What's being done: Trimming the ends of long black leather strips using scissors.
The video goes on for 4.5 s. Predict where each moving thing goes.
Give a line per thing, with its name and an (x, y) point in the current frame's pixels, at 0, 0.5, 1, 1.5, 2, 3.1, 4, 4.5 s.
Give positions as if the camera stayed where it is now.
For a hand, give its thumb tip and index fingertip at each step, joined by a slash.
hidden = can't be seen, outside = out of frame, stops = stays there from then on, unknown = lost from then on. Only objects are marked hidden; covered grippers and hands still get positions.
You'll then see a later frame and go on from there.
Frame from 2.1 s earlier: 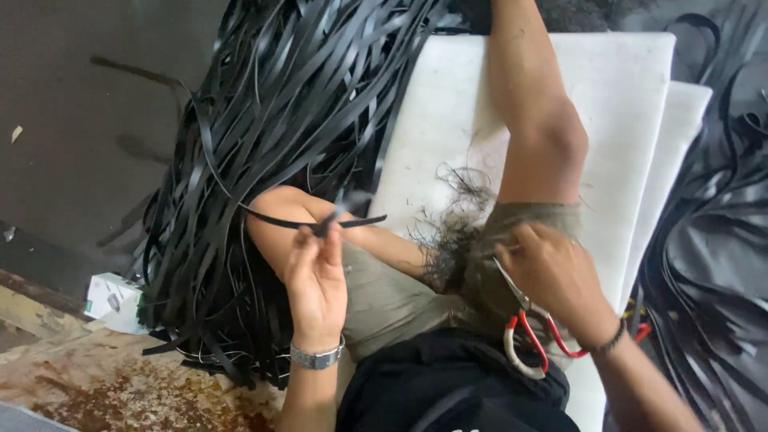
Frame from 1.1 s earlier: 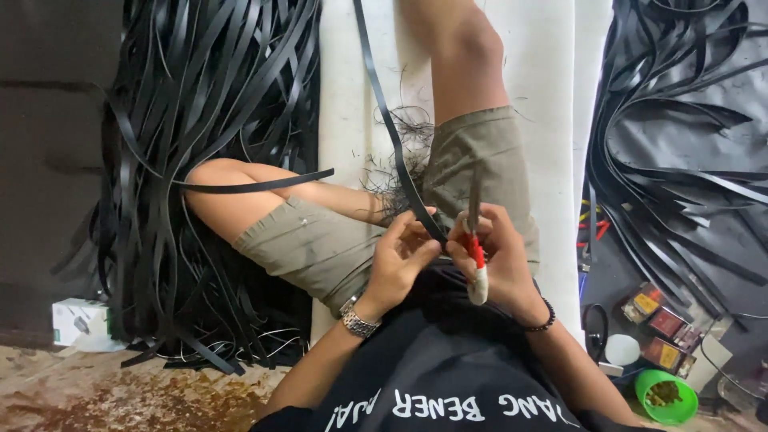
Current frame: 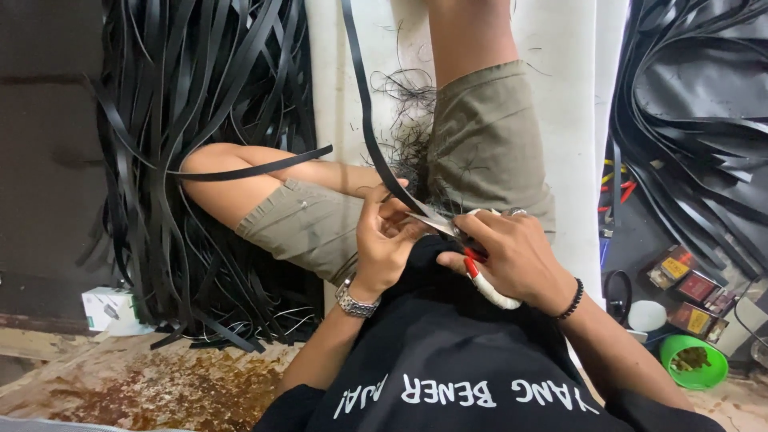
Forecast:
red and white handled scissors: (462, 244) (465, 246) (473, 246) (462, 244) (465, 242) (467, 243) (490, 249) (467, 243)
long black leather strip: (366, 114) (374, 119) (382, 128) (357, 132) (356, 137) (380, 142) (364, 149) (389, 163)
left hand: (424, 219)/(400, 180) (432, 223)/(407, 182) (422, 211)/(406, 169) (407, 208)/(382, 171) (412, 211)/(387, 179) (437, 224)/(413, 188) (401, 196)/(378, 161) (427, 216)/(402, 175)
right hand: (442, 257)/(457, 230) (449, 254)/(462, 236) (454, 244)/(457, 238) (451, 252)/(455, 231) (464, 257)/(465, 238) (463, 248)/(475, 244) (472, 253)/(476, 236) (465, 245)/(476, 243)

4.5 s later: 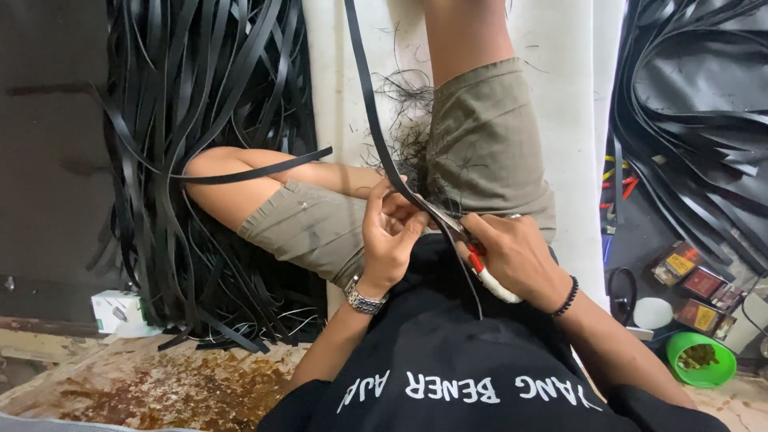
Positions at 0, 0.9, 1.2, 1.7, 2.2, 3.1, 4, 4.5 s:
red and white handled scissors: (466, 240) (491, 235) (527, 236) (475, 236) (464, 233) (479, 254) (465, 239) (466, 236)
long black leather strip: (386, 162) (407, 165) (390, 171) (386, 176) (390, 180) (422, 192) (400, 193) (402, 194)
left hand: (424, 214)/(399, 174) (436, 215)/(417, 179) (411, 195)/(391, 162) (420, 206)/(396, 181) (427, 212)/(404, 185) (413, 189)/(416, 199) (420, 210)/(401, 188) (426, 213)/(404, 188)
right hand: (463, 243)/(474, 240) (465, 232)/(476, 236) (488, 237)/(502, 250) (468, 240)/(484, 236) (457, 232)/(474, 233) (460, 254)/(466, 258) (459, 238)/(471, 235) (462, 236)/(477, 235)

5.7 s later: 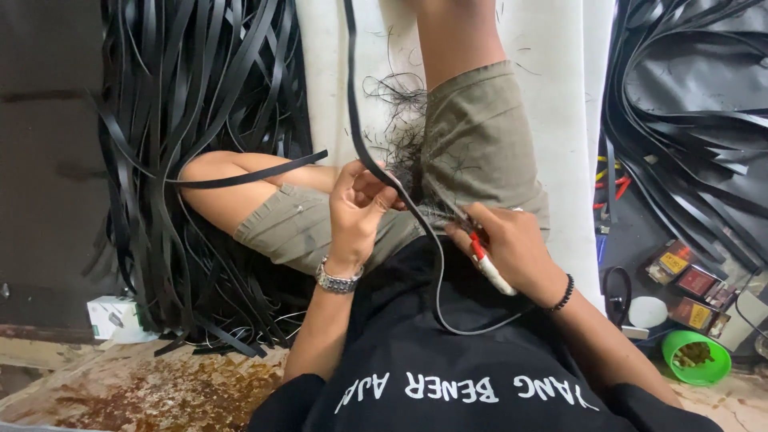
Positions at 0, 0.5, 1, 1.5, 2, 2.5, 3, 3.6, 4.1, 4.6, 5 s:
red and white handled scissors: (472, 236) (459, 236) (459, 236) (458, 232) (462, 239) (460, 236) (457, 233) (472, 238) (469, 240) (458, 235) (456, 233)
long black leather strip: (404, 197) (413, 203) (419, 211) (422, 211) (423, 213) (426, 217) (428, 217) (438, 221) (442, 221) (436, 230) (442, 237)
left hand: (399, 188)/(385, 165) (411, 201)/(391, 177) (416, 209)/(396, 185) (425, 215)/(402, 190) (401, 197)/(386, 169) (412, 206)/(392, 184) (426, 215)/(407, 191) (430, 219)/(415, 187) (398, 191)/(373, 160) (407, 204)/(386, 178) (421, 211)/(401, 186)

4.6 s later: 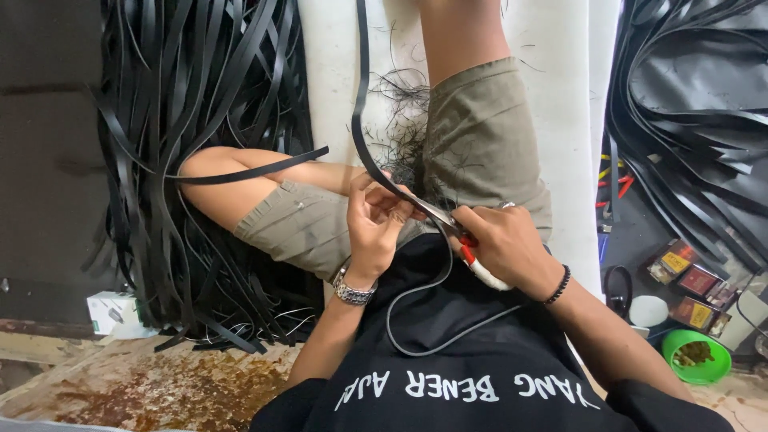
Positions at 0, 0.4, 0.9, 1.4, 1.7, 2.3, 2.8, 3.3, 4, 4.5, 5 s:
red and white handled scissors: (461, 234) (459, 231) (461, 230) (476, 236) (495, 230) (463, 230) (462, 228) (461, 228) (497, 220) (455, 225) (454, 221)
long black leather strip: (439, 228) (445, 236) (450, 241) (459, 240) (462, 237) (459, 254) (470, 263) (477, 271) (485, 264) (443, 246) (439, 238)
left hand: (410, 202)/(389, 175) (424, 209)/(404, 183) (432, 214)/(411, 188) (433, 215)/(418, 185) (403, 187)/(384, 151) (411, 197)/(385, 168) (421, 206)/(395, 175) (428, 213)/(404, 181) (380, 170)/(350, 129) (391, 182)/(355, 149) (403, 192)/(368, 157)
right hand: (455, 236)/(466, 232) (456, 231)/(465, 231) (457, 233)/(472, 231) (451, 230)/(463, 235) (460, 224)/(472, 228) (459, 230)/(469, 229) (459, 230)/(467, 226) (456, 227)/(467, 225) (463, 217)/(475, 232) (441, 225)/(451, 215) (446, 221)/(457, 218)

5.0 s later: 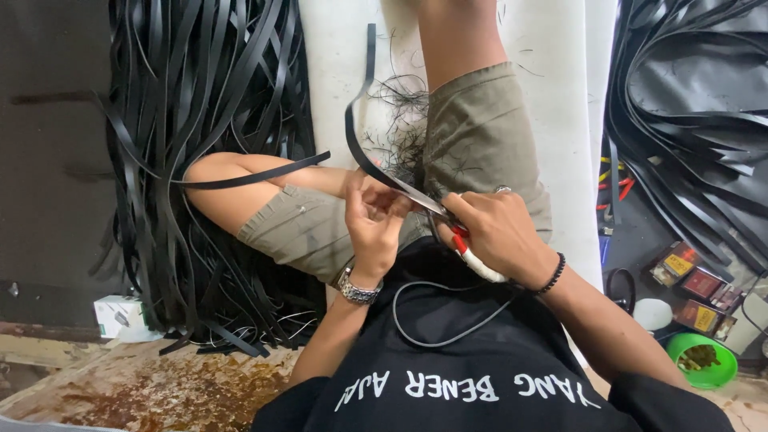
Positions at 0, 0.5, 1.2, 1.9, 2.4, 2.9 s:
red and white handled scissors: (452, 223) (453, 226) (464, 225) (479, 225) (474, 222) (461, 227)
long black leather strip: (438, 240) (438, 241) (441, 237) (462, 240) (461, 251) (455, 254)
left hand: (401, 195)/(367, 161) (408, 201)/(371, 162) (416, 210)/(381, 169) (391, 182)/(373, 154) (377, 187)/(351, 164) (396, 196)/(370, 170)
right hand: (444, 223)/(455, 220) (447, 227)/(457, 224) (446, 224)/(455, 223) (455, 216)/(470, 203) (451, 228)/(465, 207) (453, 226)/(464, 224)

